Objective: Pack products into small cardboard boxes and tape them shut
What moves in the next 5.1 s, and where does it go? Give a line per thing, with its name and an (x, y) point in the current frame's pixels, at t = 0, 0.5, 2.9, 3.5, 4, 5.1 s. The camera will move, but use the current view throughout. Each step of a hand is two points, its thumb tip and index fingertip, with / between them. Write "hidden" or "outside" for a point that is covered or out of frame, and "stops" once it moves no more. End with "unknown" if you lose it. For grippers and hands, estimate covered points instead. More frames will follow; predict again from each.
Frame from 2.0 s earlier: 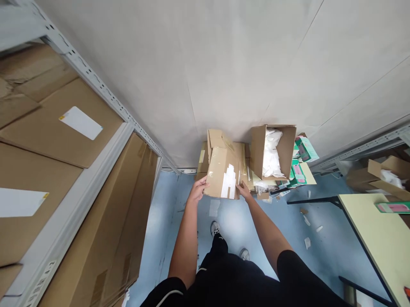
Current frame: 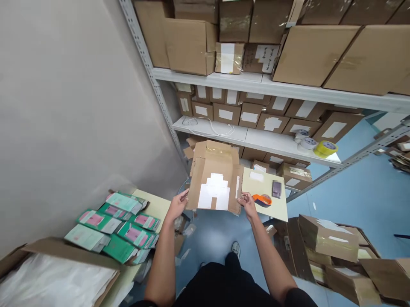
small cardboard box with white labels: (215, 178) (239, 173) (222, 167) (226, 172) stops
left hand: (192, 198)/(192, 190) (238, 179)/(236, 173) (200, 167)/(200, 172) (211, 178)/(208, 166) (213, 181)/(215, 173) (213, 175)/(212, 160)
right hand: (239, 199)/(242, 194) (251, 200)/(249, 190) (247, 165)/(251, 161) (245, 174)/(247, 171) (243, 177)/(246, 177) (235, 184)/(242, 177)

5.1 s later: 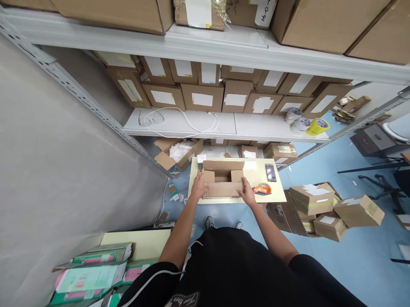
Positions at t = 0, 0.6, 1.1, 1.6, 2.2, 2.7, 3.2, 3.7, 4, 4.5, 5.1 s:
small cardboard box with white labels: (223, 179) (225, 183) (229, 181) (237, 181) (249, 182) stops
orange tape dispenser: (262, 189) (262, 189) (264, 187) (275, 185) (255, 177) (246, 179) (246, 180) (249, 178) (257, 178) (262, 183) (254, 182)
left hand: (209, 186)/(203, 168) (214, 188)/(208, 178) (214, 187)/(209, 178) (222, 185)/(215, 176) (234, 186)/(231, 176) (238, 165)/(246, 160) (244, 165)/(249, 166) (250, 161)/(247, 162) (241, 158)/(239, 159) (231, 163)/(232, 163) (218, 177)/(220, 176)
right hand: (238, 189)/(242, 178) (241, 190)/(244, 182) (261, 194)/(261, 190) (272, 189)/(272, 188) (257, 180)/(252, 180) (247, 181)/(244, 182) (248, 182)/(243, 182) (251, 183)/(246, 181) (258, 186)/(256, 178) (261, 185)/(261, 182) (252, 183)/(256, 183)

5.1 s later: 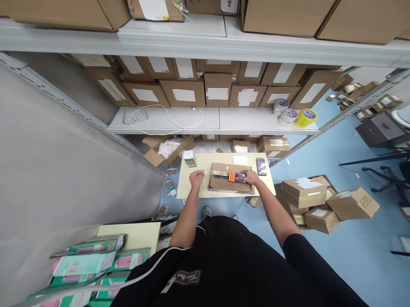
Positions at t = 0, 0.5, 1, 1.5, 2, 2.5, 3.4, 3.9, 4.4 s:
orange tape dispenser: (237, 177) (235, 176) (235, 174) (237, 176) (238, 177) (253, 177) (273, 179) (261, 180) hidden
right hand: (236, 178)/(241, 178) (233, 177)/(242, 177) (236, 175)/(242, 174) (236, 176)/(243, 174) (238, 178)/(246, 176) (253, 177)/(260, 177) (275, 179)/(281, 181) (261, 180)/(266, 178) unknown

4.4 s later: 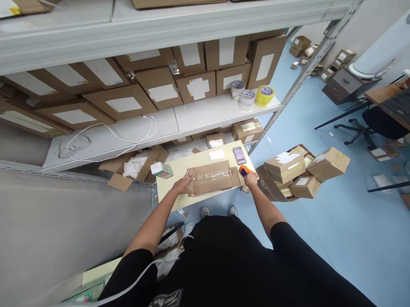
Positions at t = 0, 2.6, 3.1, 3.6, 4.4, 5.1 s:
small cardboard box with white labels: (213, 177) (196, 170) (200, 176) (201, 182) (198, 179) (195, 220)
left hand: (192, 196)/(195, 174) (188, 190)/(174, 181) (199, 193)/(193, 179) (197, 198)/(196, 193) (187, 197)/(189, 197) (196, 248)/(198, 245)

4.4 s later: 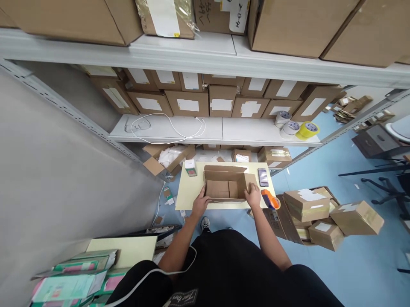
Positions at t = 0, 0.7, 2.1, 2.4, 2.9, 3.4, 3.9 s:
small cardboard box with white labels: (227, 185) (225, 224) outside outside outside outside (243, 205)
bunch of white padding sheets: hidden hidden hidden outside outside (196, 302) (230, 212)
left hand: (210, 199)/(211, 200) (212, 254)/(213, 251) outside outside outside outside (222, 228)/(224, 227)
right hand: (245, 190)/(247, 183) (224, 192)/(223, 193) outside outside outside (212, 271)/(200, 268) (249, 203)/(244, 194)

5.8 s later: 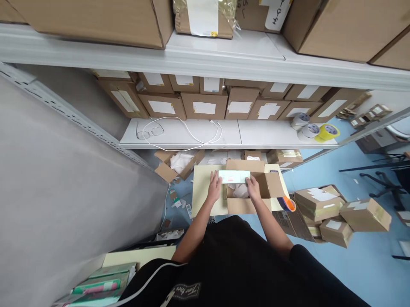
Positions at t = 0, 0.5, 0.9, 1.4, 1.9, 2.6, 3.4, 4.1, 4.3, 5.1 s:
small cardboard box with white labels: (250, 186) (248, 186) (254, 183) (274, 215) outside outside outside outside outside (266, 248)
green and white product carton: (234, 177) (246, 188) (249, 189) (262, 216) (251, 290) outside outside outside outside (249, 244)
bunch of white padding sheets: (240, 190) (240, 188) (240, 186) (258, 226) outside outside outside outside outside (248, 262)
bunch of white padding sheets: hidden hidden hidden hidden hidden hidden outside outside outside (261, 234)
left hand: (220, 178)/(216, 171) (239, 201)/(237, 186) (237, 200)/(238, 199) (254, 238)/(255, 237) outside outside outside outside outside (250, 268)/(252, 265)

